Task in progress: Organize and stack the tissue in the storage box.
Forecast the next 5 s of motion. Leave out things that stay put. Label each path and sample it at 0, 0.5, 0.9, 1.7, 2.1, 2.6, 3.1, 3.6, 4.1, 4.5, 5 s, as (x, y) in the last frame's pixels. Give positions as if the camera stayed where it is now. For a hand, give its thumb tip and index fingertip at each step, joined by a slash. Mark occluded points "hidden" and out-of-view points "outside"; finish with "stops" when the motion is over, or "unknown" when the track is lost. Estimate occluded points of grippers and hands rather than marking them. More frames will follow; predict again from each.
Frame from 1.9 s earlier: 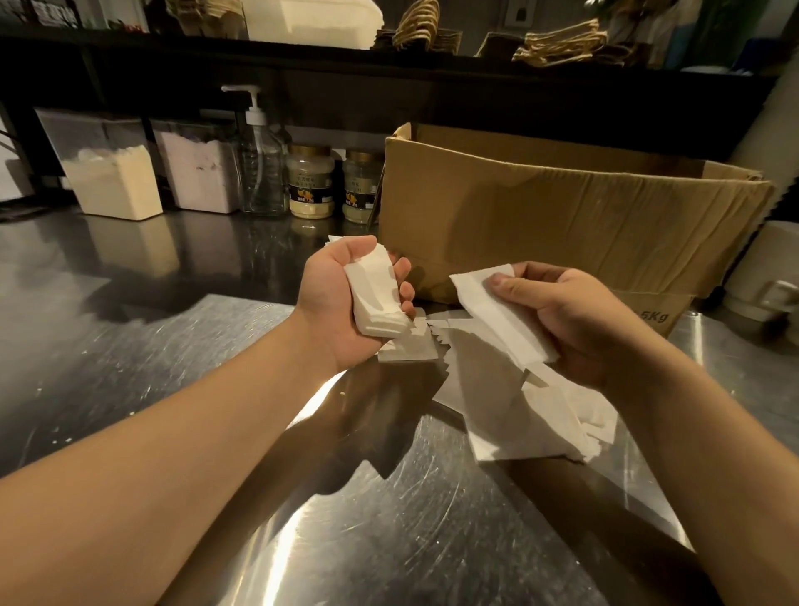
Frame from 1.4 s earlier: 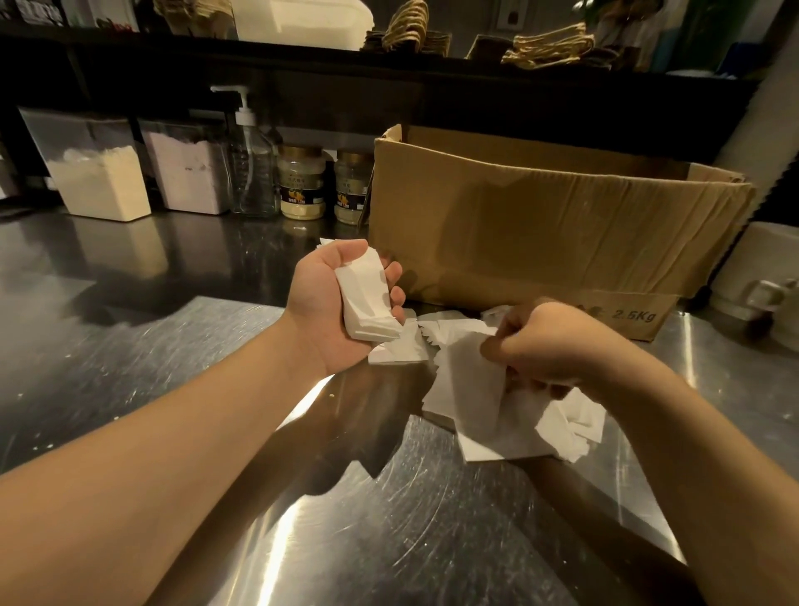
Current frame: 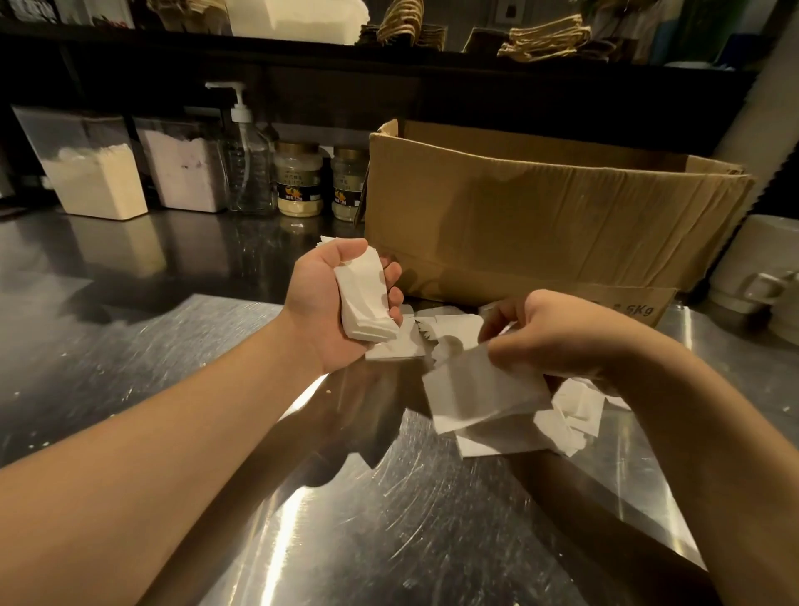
stack of folded white tissues: (365, 296) (366, 298) (365, 298) (375, 305) (386, 318) (399, 336) (390, 345) (401, 353) (409, 346) (407, 344) (400, 305)
folded white tissue: (484, 387) (470, 406) (469, 421) (478, 369) (441, 319) (430, 324) (443, 331) (438, 297) hidden hidden hidden
folded white tissue: (502, 437) (502, 437) (509, 454) (490, 402) (420, 360) (408, 366) (411, 369) hidden hidden hidden hidden
left hand: (372, 250)/(394, 260) (375, 253)/(397, 264) (377, 254)/(398, 263) (389, 258)/(415, 273) (410, 264)/(454, 286) (426, 267)/(450, 292) (413, 251)/(446, 294) (411, 245)/(458, 288) (440, 258)/(472, 304) (434, 288)/(463, 295) (419, 258)/(423, 257)
right hand: (486, 356)/(479, 352) (470, 431)/(440, 369) (472, 442)/(446, 392) (452, 356)/(445, 340) (447, 291)/(445, 292) (446, 288)/(449, 288) (448, 281)/(446, 286) (473, 260)/(470, 258) (440, 287)/(452, 247) (390, 414)/(413, 234) (380, 345)/(418, 310)

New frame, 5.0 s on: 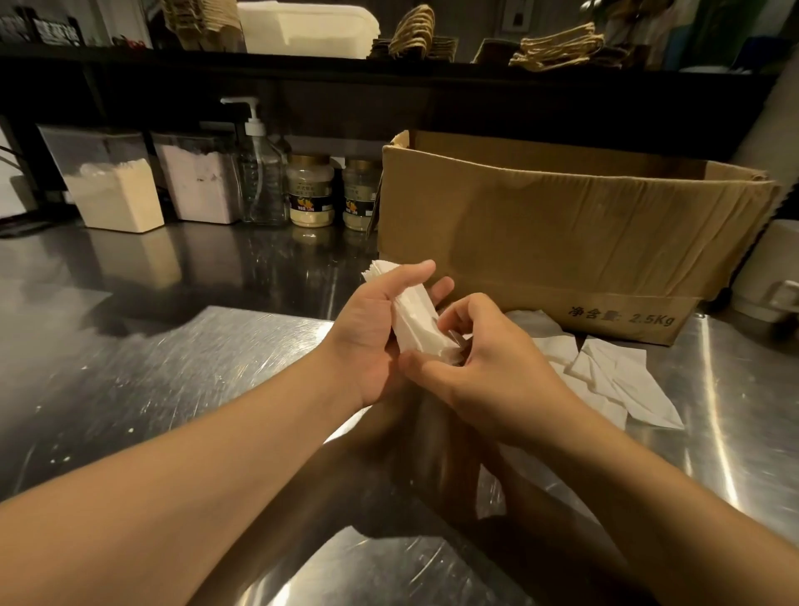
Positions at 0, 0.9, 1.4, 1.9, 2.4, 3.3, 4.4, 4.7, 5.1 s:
stack of folded white tissues: (416, 319) (423, 348) (376, 308) (380, 312) (375, 307) (403, 342) (413, 343) (416, 360) (419, 360)
creased white tissue: hidden hidden (460, 345) (472, 334) (472, 368) (485, 425) (424, 513) stops
folded white tissue: hidden hidden hidden hidden (467, 292) (389, 449) stops
left hand: (435, 271)/(438, 269) (453, 302)/(477, 310) (384, 255)/(408, 269) (389, 260)/(409, 273) (382, 255)/(399, 267) (450, 300)/(467, 323) (436, 253)/(469, 311) (457, 298)/(468, 322) (464, 338)/(480, 331)
right hand: (397, 360)/(434, 323) (411, 401)/(437, 246) (431, 367)/(451, 323) (489, 341)/(468, 318) (501, 295)/(493, 302) (497, 321)/(483, 333) (435, 334)/(444, 286) (437, 332)/(447, 295) (465, 303)/(457, 296)

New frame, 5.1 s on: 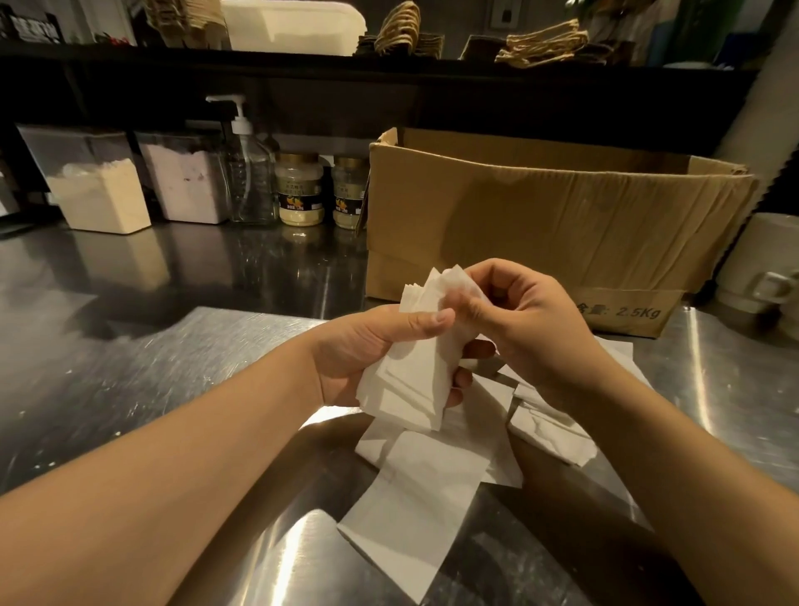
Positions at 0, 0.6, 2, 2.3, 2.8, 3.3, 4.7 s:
stack of folded white tissues: (409, 356) (408, 358) (384, 312) (379, 310) stops
creased white tissue: (416, 506) (416, 506) (412, 509) (390, 444) (432, 427) (419, 392) (445, 400)
folded white tissue: (482, 425) (482, 425) (482, 425) (482, 425) (482, 425) (482, 425) (464, 420)
left hand: (453, 333)/(470, 326) (453, 289)/(463, 324) (403, 264)/(421, 277) (399, 264)/(416, 276) (387, 259)/(403, 269) (389, 262)/(404, 271) (390, 263)/(405, 275)
right hand: (454, 299)/(447, 293) (466, 293)/(454, 291) (467, 493)/(371, 445) (407, 417)/(383, 390) (445, 356)/(429, 361) (409, 368)/(412, 381) (436, 374)/(429, 384)

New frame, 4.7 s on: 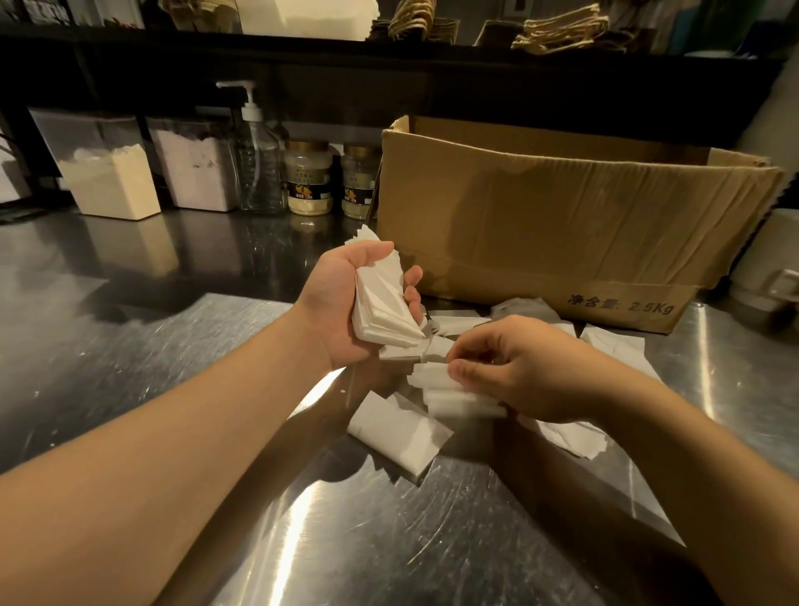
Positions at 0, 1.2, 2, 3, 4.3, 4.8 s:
stack of folded white tissues: (382, 295) (382, 296) (384, 294) (421, 335) (384, 295) (386, 298)
creased white tissue: (452, 390) (456, 363) (484, 336) (442, 327) hidden hidden
folded white tissue: (398, 434) (398, 434) (398, 434) (398, 434) (383, 429) (382, 426)
left hand: (399, 252)/(414, 264) (398, 251)/(413, 262) (405, 254)/(419, 261) (441, 251)/(481, 291) (392, 246)/(410, 260) (397, 249)/(412, 262)
right hand: (444, 364)/(436, 374) (443, 370)/(446, 335) (488, 300)/(473, 298) (467, 275)/(457, 280) (382, 444)/(403, 410) (376, 457)/(382, 423)

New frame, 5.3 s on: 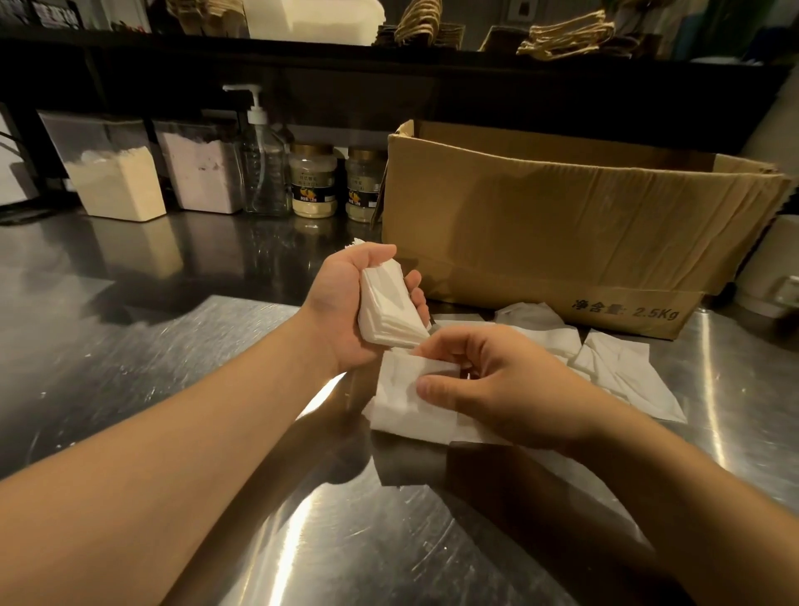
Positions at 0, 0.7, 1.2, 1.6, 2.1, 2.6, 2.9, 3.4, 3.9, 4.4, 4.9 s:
stack of folded white tissues: (388, 302) (388, 301) (387, 304) (388, 304) (387, 302) (387, 302) (387, 302) (385, 301) (386, 303) (389, 308) (406, 334)
folded white tissue: (418, 400) (397, 482) (394, 473) (396, 473) (401, 475) (476, 368) (512, 426) (483, 420) (487, 425) (479, 418) (446, 344)
folded white tissue: (474, 416) (474, 416) (474, 416) (474, 416) (474, 416) (474, 416) (474, 416) (479, 440) (483, 462) (484, 461) hidden
left hand: (401, 254)/(418, 268) (399, 253)/(415, 266) (400, 256)/(414, 267) (400, 255)/(415, 268) (400, 255)/(415, 268) (397, 255)/(413, 266) (397, 256)/(412, 266) (396, 254)/(414, 268) (403, 256)/(419, 268) (410, 264)/(428, 273) (445, 274)/(476, 297)
right hand: (413, 384)/(402, 365) (394, 457)/(394, 418) (400, 421)/(399, 420) (400, 382)/(412, 414) (397, 424)/(392, 413) (512, 314)/(491, 324) (477, 366)/(465, 374) (451, 369)/(432, 368) (442, 390)/(446, 375) (452, 360)/(449, 363) (464, 290)/(459, 282)

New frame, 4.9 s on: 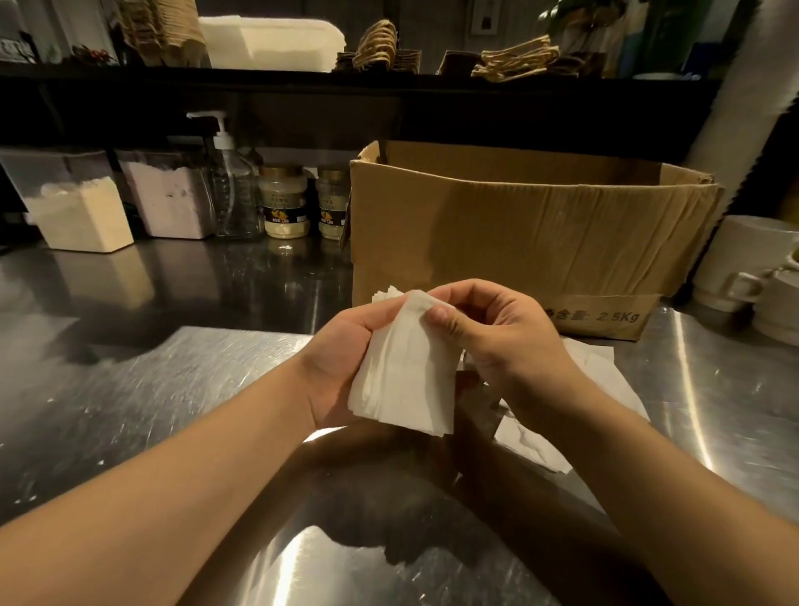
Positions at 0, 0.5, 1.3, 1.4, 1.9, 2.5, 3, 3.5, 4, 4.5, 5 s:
stack of folded white tissues: (378, 356) (370, 328) (338, 310) (339, 310) (342, 316) (343, 317) (327, 301) (315, 294) (316, 295) (323, 298) (356, 340)
folded white tissue: (419, 352) (419, 352) (419, 352) (424, 372) (436, 361) (431, 378) (403, 358) (370, 349) (370, 350) (384, 358) (369, 320)
folded white tissue: (382, 374) (382, 374) (382, 374) (382, 374) (382, 374) (382, 374) (382, 374) (382, 374) (354, 360) (376, 376) (364, 374)
left hand: (412, 296)/(444, 315) (373, 261)/(412, 288) (337, 254)/(367, 266) (338, 256)/(366, 268) (346, 264)/(371, 273) (345, 263)/(370, 272) (322, 247)/(351, 261) (304, 239)/(339, 253) (305, 241)/(339, 253) (317, 244)/(354, 260) (401, 289)/(416, 311)
right hand: (429, 312)/(426, 303) (474, 292)/(474, 280) (446, 344)/(435, 335) (433, 373)/(426, 341) (442, 370)/(424, 332) (446, 349)/(437, 333) (434, 322)/(425, 327) (384, 312)/(379, 315) (372, 337)/(371, 311) (394, 349)/(388, 328) (408, 307)/(399, 298)

